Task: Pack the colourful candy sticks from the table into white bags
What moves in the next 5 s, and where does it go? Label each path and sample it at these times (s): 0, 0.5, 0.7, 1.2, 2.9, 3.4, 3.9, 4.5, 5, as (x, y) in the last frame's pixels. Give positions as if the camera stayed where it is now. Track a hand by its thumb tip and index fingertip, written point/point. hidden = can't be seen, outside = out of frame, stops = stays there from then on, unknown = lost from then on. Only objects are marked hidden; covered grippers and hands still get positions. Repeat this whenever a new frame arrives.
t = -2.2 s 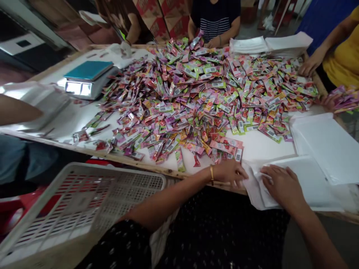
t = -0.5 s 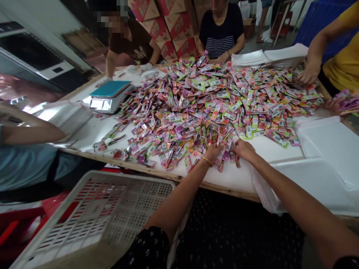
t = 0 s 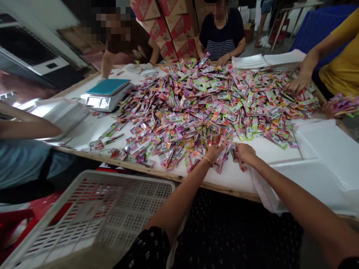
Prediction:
white padded bag: (297, 187) (297, 187) (297, 187) (304, 183) (267, 157) (270, 159) (272, 159) (276, 171) (278, 175)
bunch of colourful candy sticks: (229, 154) (236, 150) (241, 150) (252, 176) hidden hidden hidden hidden hidden
right hand: (236, 155)/(236, 152) (239, 148)/(240, 149) (244, 143)/(244, 142) (278, 174)/(272, 168) (244, 175)/(237, 164) (252, 181)/(258, 189) (255, 177)/(258, 187) (284, 217)/(279, 224) (283, 218)/(278, 219)

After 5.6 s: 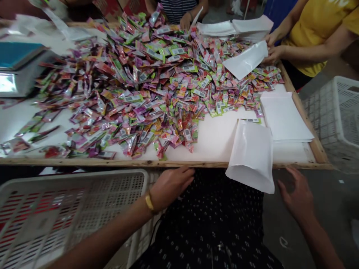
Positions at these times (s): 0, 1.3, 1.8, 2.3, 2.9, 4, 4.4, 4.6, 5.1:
white padded bag: (251, 155) (256, 149) (124, 47) hidden hidden hidden hidden hidden hidden
bunch of colourful candy sticks: hidden hidden hidden hidden (216, 138) (230, 135) (223, 132) stops
left hand: (194, 176)/(195, 174) (240, 154)/(233, 152) (97, 45)/(114, 54) (161, 115)/(163, 117) (195, 135)/(198, 137) (226, 135)/(221, 134) (218, 125)/(225, 126) (221, 123)/(224, 124) (222, 120)/(224, 123)
right hand: (279, 179)/(284, 168) (265, 152)/(266, 147) unknown

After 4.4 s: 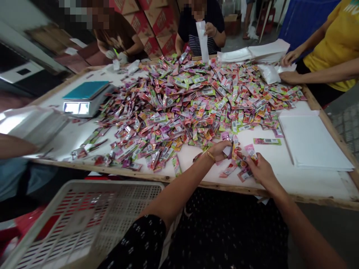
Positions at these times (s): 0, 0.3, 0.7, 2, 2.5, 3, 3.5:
bunch of colourful candy sticks: (238, 153) (237, 150) (237, 152) (231, 147) (223, 147) (230, 148) (240, 157)
left hand: (234, 146)/(240, 147) (236, 144)/(239, 146) (237, 140)/(240, 145) (239, 140)/(236, 141) (230, 149)/(230, 145) (234, 151)/(236, 149) (247, 151)/(242, 152)
right hand: (249, 157)/(251, 160) (238, 151)/(243, 153) (242, 148)/(243, 150) (236, 157)/(240, 145) (251, 158)/(251, 159) (263, 162)/(263, 155) (245, 161)/(244, 158)

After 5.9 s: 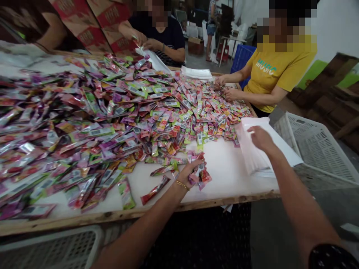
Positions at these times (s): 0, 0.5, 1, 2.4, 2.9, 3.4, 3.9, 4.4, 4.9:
bunch of colourful candy sticks: (199, 170) (192, 169) (187, 166) (201, 147) (206, 139) (203, 130) (206, 127) (201, 124) (196, 122)
white padded bag: (269, 143) (259, 150) (221, 208) (213, 196) (200, 193) (203, 182) (191, 178) (192, 180) (201, 177)
left hand: (204, 161)/(204, 161) (195, 160)/(203, 154) (188, 151)/(186, 154) (207, 156)/(205, 153) (199, 150)/(200, 141) (205, 144)/(202, 133) (198, 134)/(199, 123) (197, 138)/(197, 120) (200, 140)/(192, 130)
right hand: (249, 137)/(244, 132) (249, 128)/(247, 128) (200, 175)/(197, 177) (207, 142)/(206, 147) (208, 139)/(211, 143) (211, 129)/(215, 136) (207, 123)/(210, 124) (204, 125)/(203, 120) (200, 119)/(204, 122)

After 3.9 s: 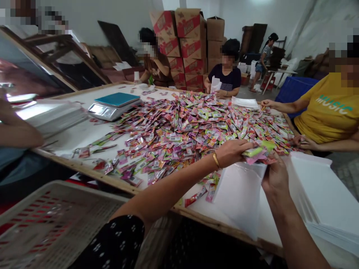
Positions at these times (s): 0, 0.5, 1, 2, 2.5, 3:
bunch of colourful candy sticks: (259, 153) (254, 150) (248, 147) hidden hidden hidden
white padded bag: (242, 196) (241, 199) (250, 198) (252, 175) (277, 190) (270, 229)
left hand: (251, 158)/(252, 148) (249, 161)/(250, 145) (251, 163)/(242, 152) (249, 175)/(247, 178) (285, 173)/(291, 173) (204, 189)/(206, 183)
right hand: (264, 151)/(266, 152) (259, 152)/(257, 147) (257, 146)/(257, 148) (268, 156)/(262, 162) unknown

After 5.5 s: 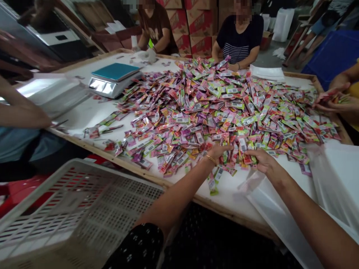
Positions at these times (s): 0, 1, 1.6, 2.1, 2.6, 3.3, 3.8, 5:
white padded bag: (283, 213) (283, 213) (283, 213) (283, 213) (283, 213) (283, 213) (283, 213) (302, 232)
bunch of colourful candy sticks: (237, 155) (242, 168) (244, 167) (242, 167) (243, 171) (240, 171) (235, 168) (251, 167)
right hand: (242, 152)/(243, 151) (247, 164)/(246, 161) (247, 164)/(249, 158) (246, 162)/(245, 157) (242, 165)/(240, 162) (237, 167)/(237, 159) unknown

